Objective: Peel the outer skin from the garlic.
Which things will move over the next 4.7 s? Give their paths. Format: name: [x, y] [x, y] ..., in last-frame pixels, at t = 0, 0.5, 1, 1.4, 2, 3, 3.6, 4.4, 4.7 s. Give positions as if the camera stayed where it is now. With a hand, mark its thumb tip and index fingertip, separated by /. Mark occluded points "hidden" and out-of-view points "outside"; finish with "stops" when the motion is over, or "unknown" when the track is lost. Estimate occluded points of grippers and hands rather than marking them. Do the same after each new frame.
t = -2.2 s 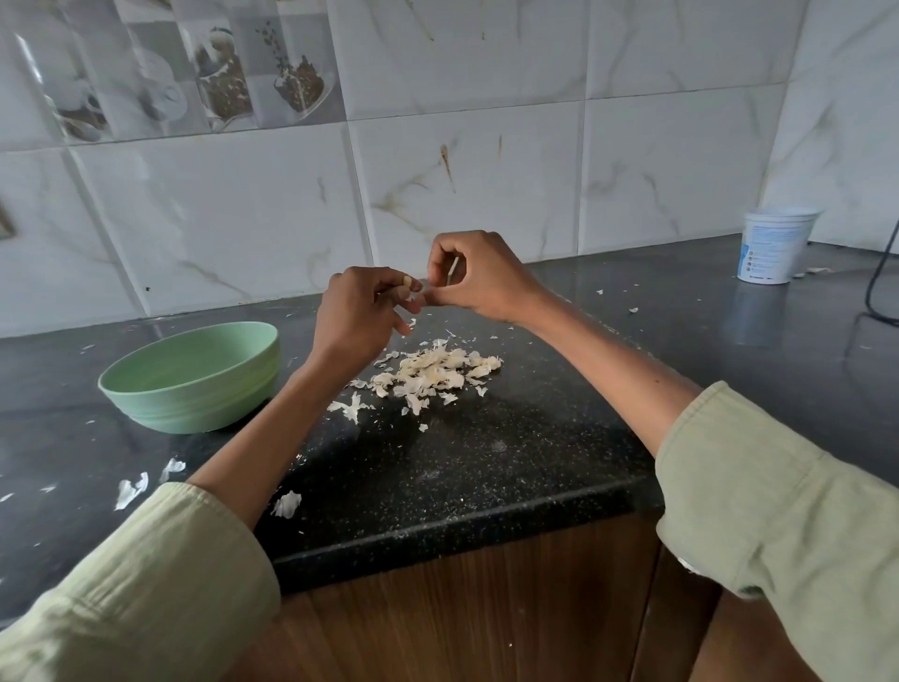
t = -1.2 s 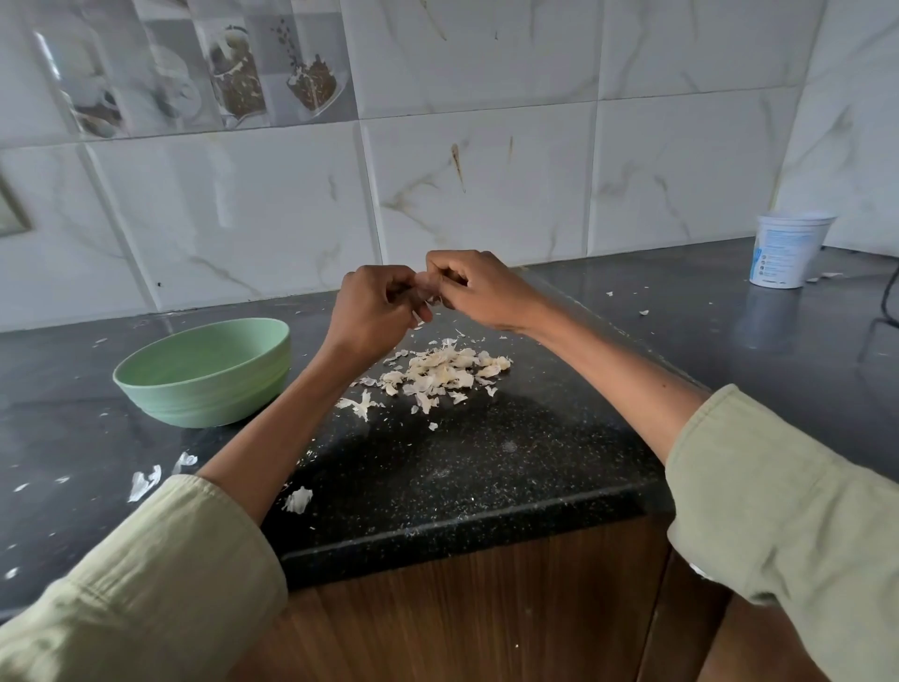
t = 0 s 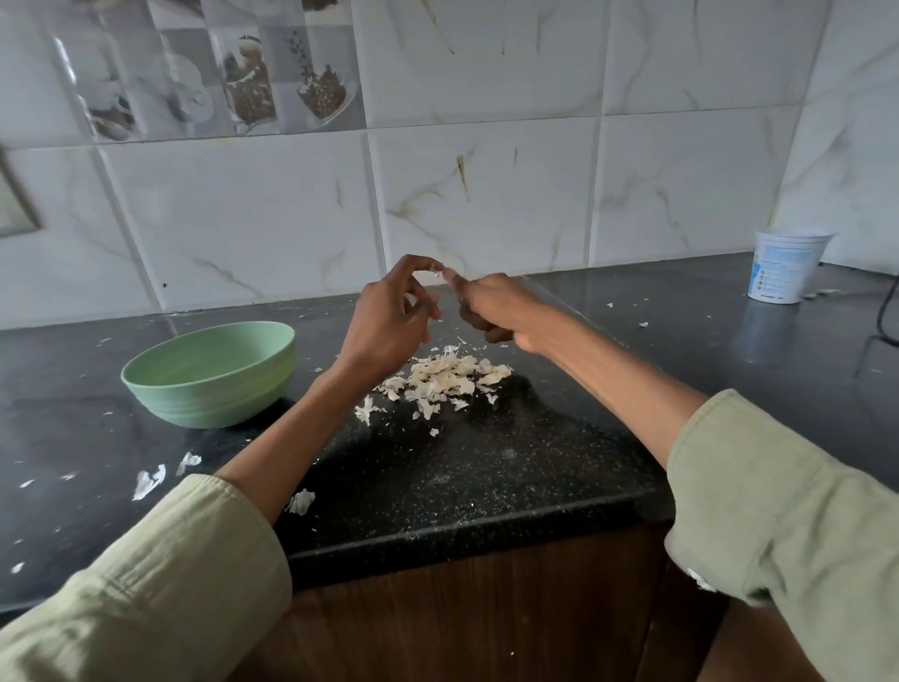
small garlic clove: [444, 273] [455, 290] [431, 286] [414, 280] [445, 272] [432, 294] hidden hidden hidden
left hand: [425, 297]/[439, 270] [455, 300]/[447, 287] [435, 299]/[433, 304] [424, 284]/[422, 295] [436, 307]/[435, 309] [422, 293]/[421, 302] [270, 291]/[274, 308] [422, 339]/[419, 336] [430, 360]/[430, 357]
right hand: [444, 266]/[462, 316] [453, 277]/[449, 292] [433, 262]/[430, 305] [426, 272]/[418, 298] [452, 265]/[438, 286] [437, 289]/[436, 304] [395, 380]/[389, 371] [445, 334]/[439, 324] [449, 337]/[447, 334]

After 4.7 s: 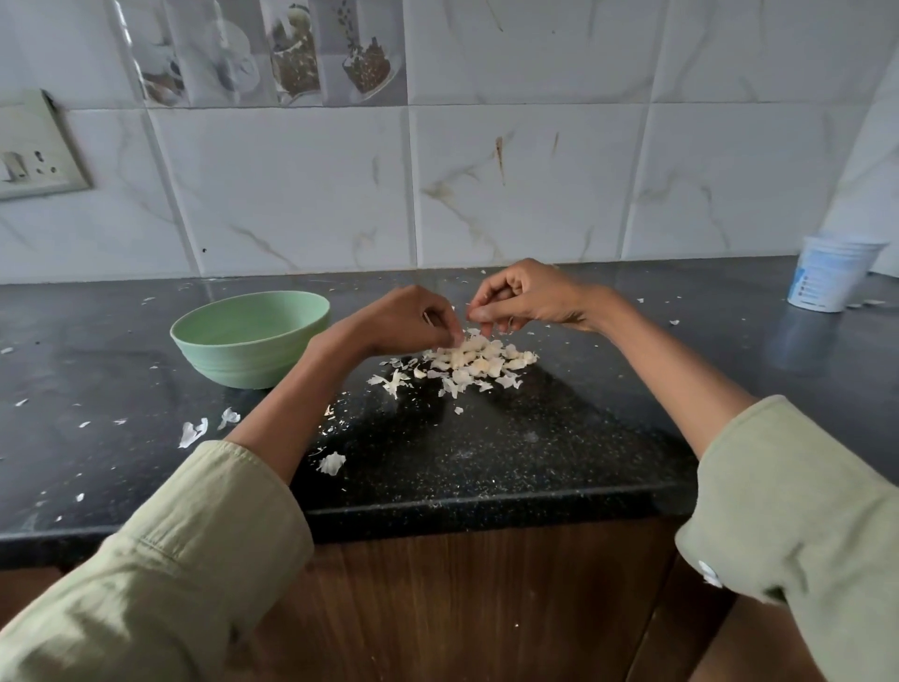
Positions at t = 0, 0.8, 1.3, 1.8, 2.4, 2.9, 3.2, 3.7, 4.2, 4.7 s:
small garlic clove: [469, 315] [471, 312] [462, 311] [463, 334] [471, 302] [466, 293] [467, 288] [469, 274] [466, 273] [458, 275]
left hand: [457, 340]/[458, 338] [470, 322]/[459, 338] [469, 306]/[456, 336] [470, 341]/[452, 339] [477, 312]/[462, 304] [467, 302]/[456, 292] [465, 301]/[454, 290] [469, 282]/[456, 276] [467, 277]/[458, 270] [467, 277]/[450, 287]
right hand: [478, 320]/[476, 316] [475, 311]/[477, 315] [466, 326]/[466, 308] [482, 308]/[481, 305] [483, 306]/[478, 296] [491, 306]/[478, 288] [474, 285]/[478, 289] [480, 282]/[477, 272] [470, 278]/[469, 283] [460, 295]/[463, 296]

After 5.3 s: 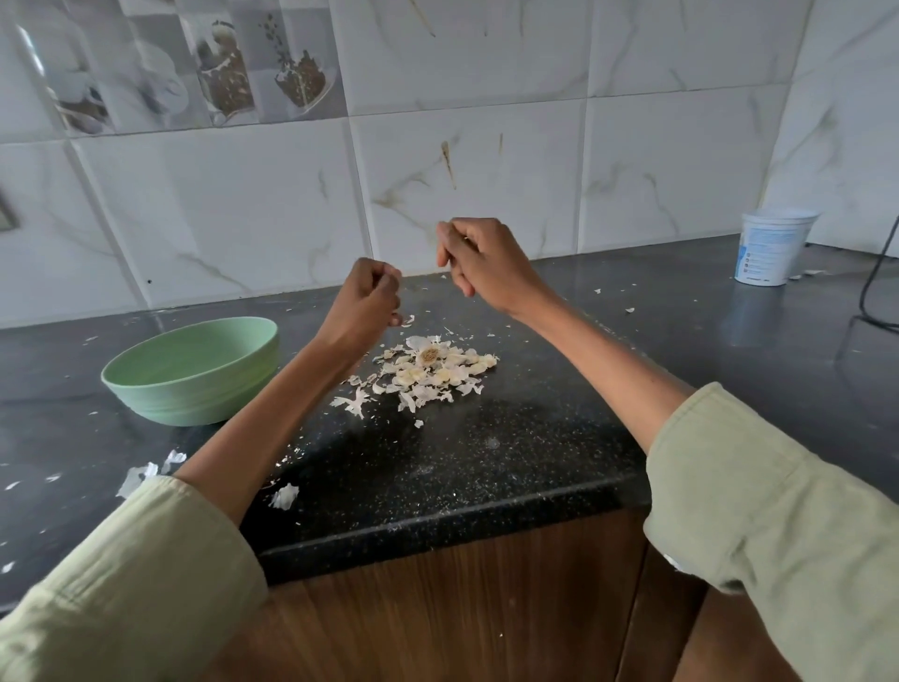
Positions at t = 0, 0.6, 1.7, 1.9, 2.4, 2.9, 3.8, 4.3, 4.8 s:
small garlic clove: hidden hidden [447, 350] [443, 336] [440, 323] [426, 330] [430, 299] [426, 327] [428, 315]
left hand: [392, 276]/[398, 283] [287, 192]/[278, 260] [291, 280]/[281, 280] [390, 320]/[394, 314] [448, 325]/[433, 334] [430, 333]/[422, 326] [422, 306]/[422, 306] [414, 326]/[428, 326] [403, 327]/[423, 327]
right hand: [441, 227]/[446, 268] [419, 282]/[447, 319] [444, 352]/[443, 348] [440, 338]/[442, 326] [452, 330]/[442, 312] [468, 356]/[468, 345] [446, 308]/[444, 300] [462, 332]/[457, 321] [477, 341]/[474, 330]

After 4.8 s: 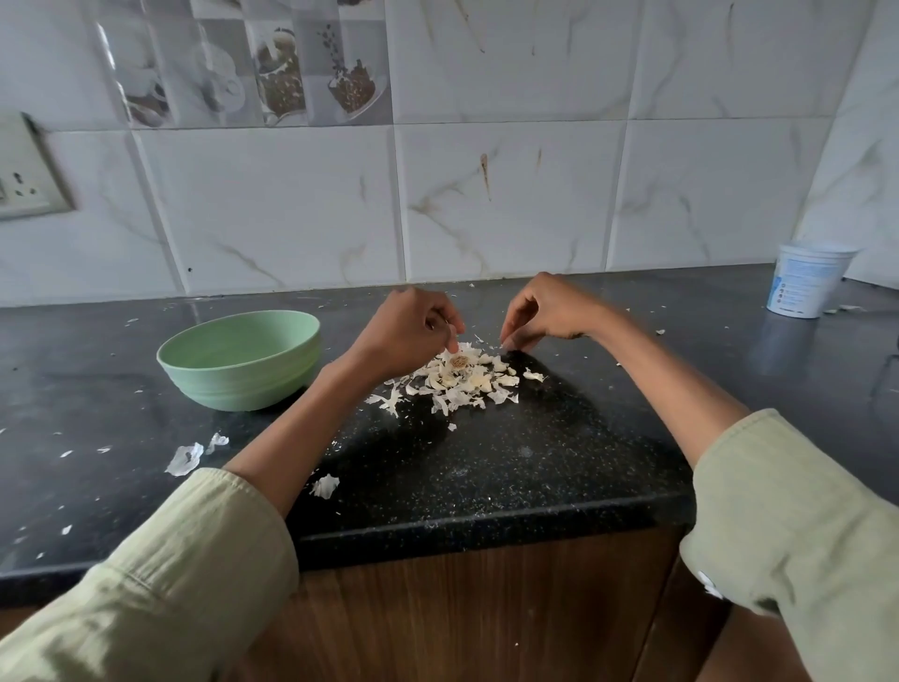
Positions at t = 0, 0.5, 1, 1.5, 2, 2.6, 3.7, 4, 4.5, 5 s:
small garlic clove: [463, 322] [465, 309] [462, 314] [451, 315] [452, 320] [454, 289] stops
left hand: [437, 332]/[456, 333] [466, 317]/[459, 316] [458, 322]/[462, 323] [446, 318]/[453, 309] [449, 318]/[457, 318] [458, 294]/[449, 297] [453, 290]/[452, 296] [456, 286]/[451, 294] [454, 287]/[451, 291] [445, 293]/[452, 298]
right hand: [506, 351]/[504, 340] [471, 304]/[477, 299] [462, 317]/[467, 307] [486, 346]/[493, 338] [503, 342]/[494, 341] [459, 283]/[464, 286] [466, 292]/[465, 287] [464, 291]/[467, 286] [461, 292]/[468, 285] [454, 299]/[468, 285]

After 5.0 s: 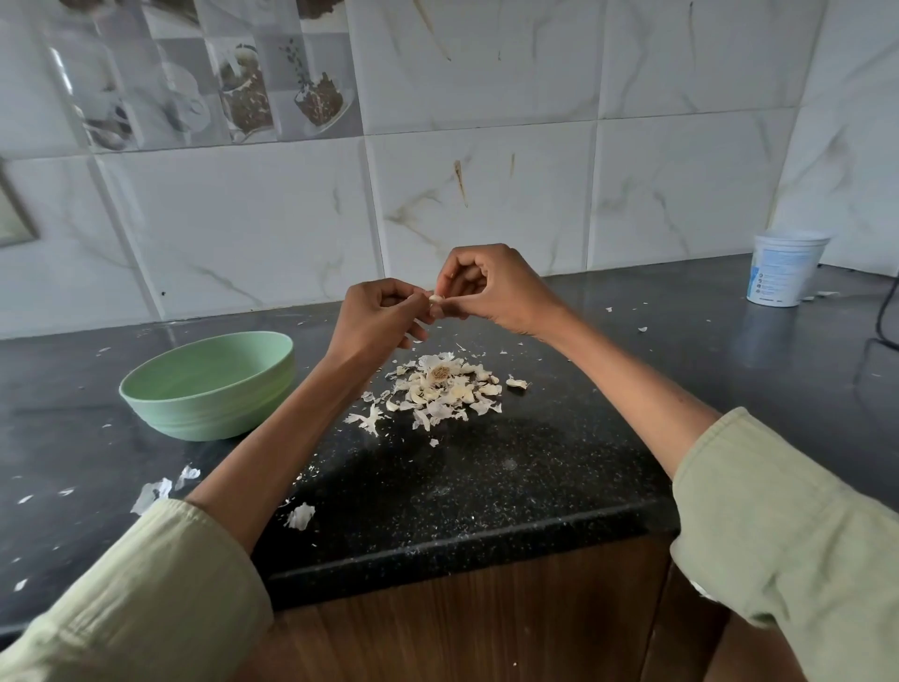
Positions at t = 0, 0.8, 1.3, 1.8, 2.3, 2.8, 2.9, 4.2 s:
right hand: [431, 309]/[445, 294] [434, 300]/[441, 286] [431, 293]/[431, 280] [431, 302]/[433, 293] [418, 299]/[435, 294] [430, 292]/[439, 279] [430, 292]/[438, 282] [429, 297]/[426, 279]

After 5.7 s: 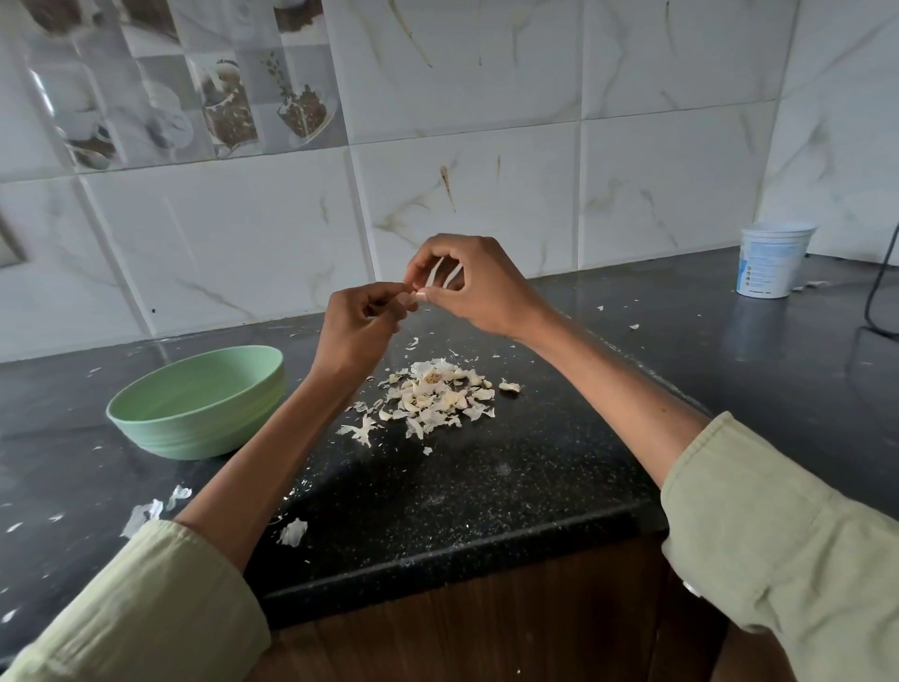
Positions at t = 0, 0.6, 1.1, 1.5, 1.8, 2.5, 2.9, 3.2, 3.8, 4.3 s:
small garlic clove: [417, 295] [405, 301] [408, 306] [409, 300] [407, 299] [403, 290] [399, 291] [407, 296] [414, 297] [407, 301]
left hand: [405, 297]/[414, 296] [395, 304]/[408, 311] [405, 310]/[412, 318] [407, 301]/[409, 309] [404, 304]/[407, 306] [397, 304]/[403, 300] [394, 300]/[402, 299] [401, 303]/[407, 302] [410, 285]/[420, 315] [407, 299]/[413, 317]
right hand: [421, 297]/[415, 283] [413, 308]/[414, 287] [416, 316]/[418, 292] [420, 306]/[423, 291] [437, 298]/[426, 293] [421, 314]/[428, 300] [423, 312]/[422, 315] [427, 325]/[428, 315] [419, 306]/[430, 292] [410, 304]/[423, 298]

